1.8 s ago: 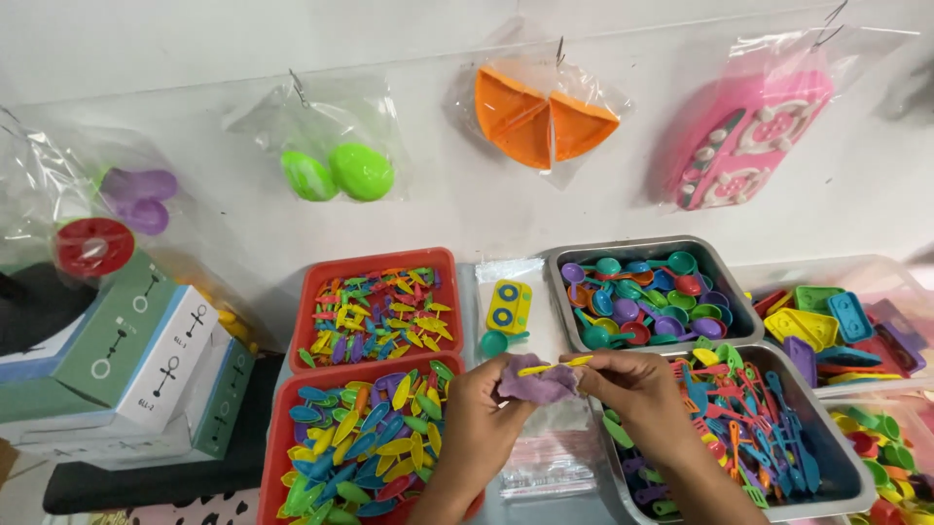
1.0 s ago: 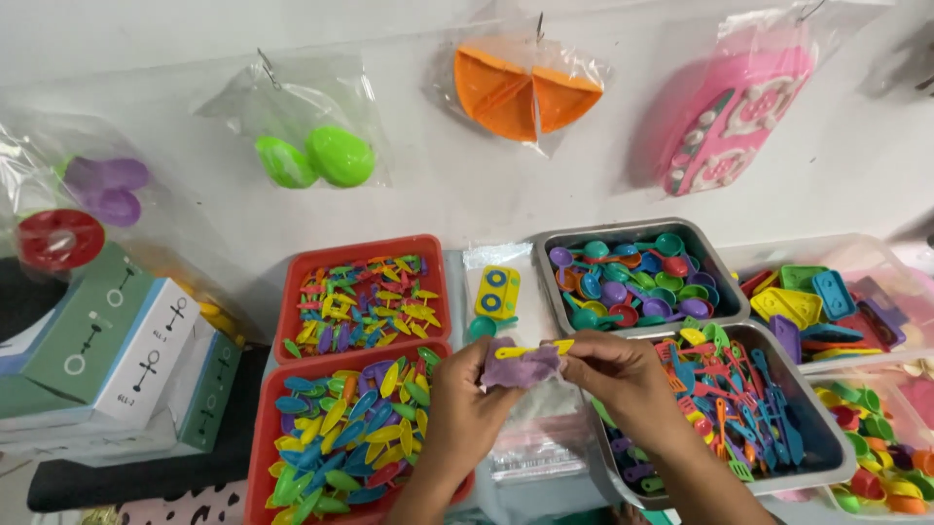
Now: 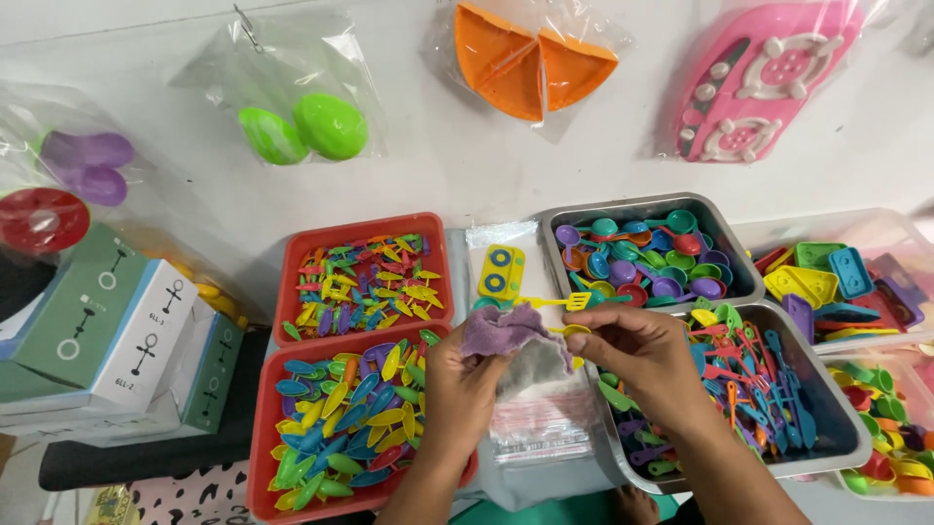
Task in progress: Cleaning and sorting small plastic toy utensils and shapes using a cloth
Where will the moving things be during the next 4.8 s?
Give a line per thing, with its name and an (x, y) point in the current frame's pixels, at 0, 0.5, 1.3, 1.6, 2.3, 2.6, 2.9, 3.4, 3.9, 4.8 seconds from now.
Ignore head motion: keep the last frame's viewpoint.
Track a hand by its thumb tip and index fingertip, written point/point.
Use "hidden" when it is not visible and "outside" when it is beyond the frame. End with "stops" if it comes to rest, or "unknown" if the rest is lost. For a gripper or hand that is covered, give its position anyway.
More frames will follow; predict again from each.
purple and grey cloth: (514, 338) (525, 342) (523, 326) (537, 337) (512, 325) (531, 332) (536, 336) (534, 331) (523, 324) (528, 336)
yellow toy utensil set: (559, 314) (578, 311) (568, 306) (569, 306) (560, 306) (568, 309) (569, 304) (572, 304) (570, 301) (562, 317)
left hand: (519, 346)/(523, 323) (526, 356)/(531, 337) (524, 336)/(522, 318) (542, 354)/(550, 335) (518, 337)/(522, 316) (530, 344)/(532, 324) (541, 354)/(543, 338) (536, 345)/(540, 326) (516, 338)/(521, 317) (531, 354)/(533, 338)
right hand: (574, 346)/(567, 321) (598, 322)/(591, 306) (569, 348)/(565, 315) (575, 342)/(573, 315) (555, 370)/(551, 334) (563, 368)/(556, 327) (566, 364)/(561, 319) (566, 356)/(557, 318) (585, 330)/(573, 310) (572, 344)/(564, 329)

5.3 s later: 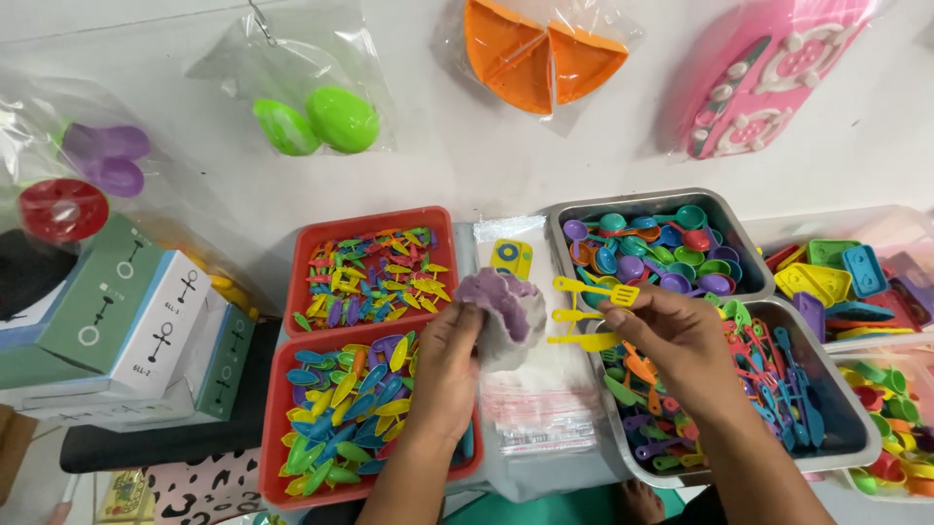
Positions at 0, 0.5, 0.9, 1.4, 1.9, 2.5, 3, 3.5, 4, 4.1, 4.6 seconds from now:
purple and grey cloth: (504, 312) (536, 346) (558, 356) (427, 323) (493, 368) (525, 371) (623, 310) (649, 289) (640, 294) (641, 294) (591, 298)
yellow toy utensil set: (593, 314) (578, 354) (603, 365) (578, 336) hidden hidden (508, 348) stops
small blue plastic toy: hidden hidden hidden hidden hidden hidden hidden hidden hidden (361, 262) (549, 316)
left hand: (474, 311)/(498, 302) (504, 326)/(534, 321) (560, 363)/(565, 362) (345, 304)/(404, 278) (485, 372)/(486, 363) (507, 389)/(507, 376) (441, 354)/(434, 322) (329, 306)/(324, 291) (358, 280)/(353, 252) (357, 270)/(356, 255) (538, 332)/(538, 317)
right hand: (614, 321)/(607, 318) (588, 340)/(581, 338) (588, 348)/(575, 332) (594, 327)/(591, 319) (515, 379)/(512, 350) (567, 352)/(553, 341) (645, 296)/(633, 280) (680, 271)/(672, 251) (666, 277)/(649, 268) (668, 278)/(652, 265) (597, 318)/(589, 296)

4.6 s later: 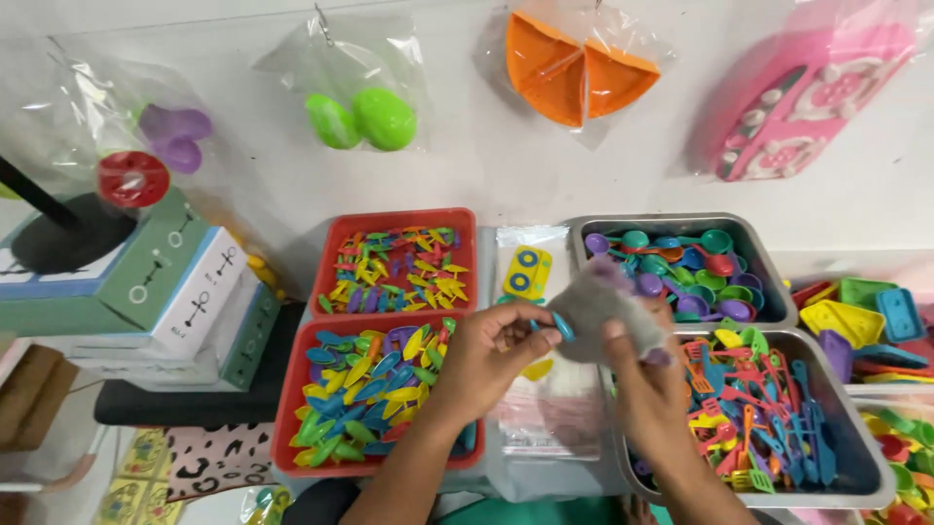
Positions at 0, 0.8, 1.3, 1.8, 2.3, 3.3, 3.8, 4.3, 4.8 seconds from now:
purple and grey cloth: (607, 314) (563, 367) (554, 365) (562, 370) (574, 370) (572, 366) (564, 355) (570, 346) (583, 341)
small blue plastic toy: (563, 327) hidden hidden hidden hidden hidden hidden (554, 348) (564, 341)
left hand: (551, 341)/(553, 326) (537, 350)/(531, 337) (534, 352)/(538, 328) (542, 359)/(552, 334) (547, 356)/(542, 340) (542, 366)/(546, 344) (544, 369)/(537, 354) (544, 352)/(543, 340) (550, 355)/(548, 343)
right hand: (611, 333)/(606, 311) (569, 354)/(557, 339) (568, 358)/(559, 340) (567, 350)/(561, 349) (575, 357)/(572, 345) (575, 362)/(576, 343) (581, 353)/(575, 333) (601, 353)/(595, 328) (611, 335)/(598, 320)

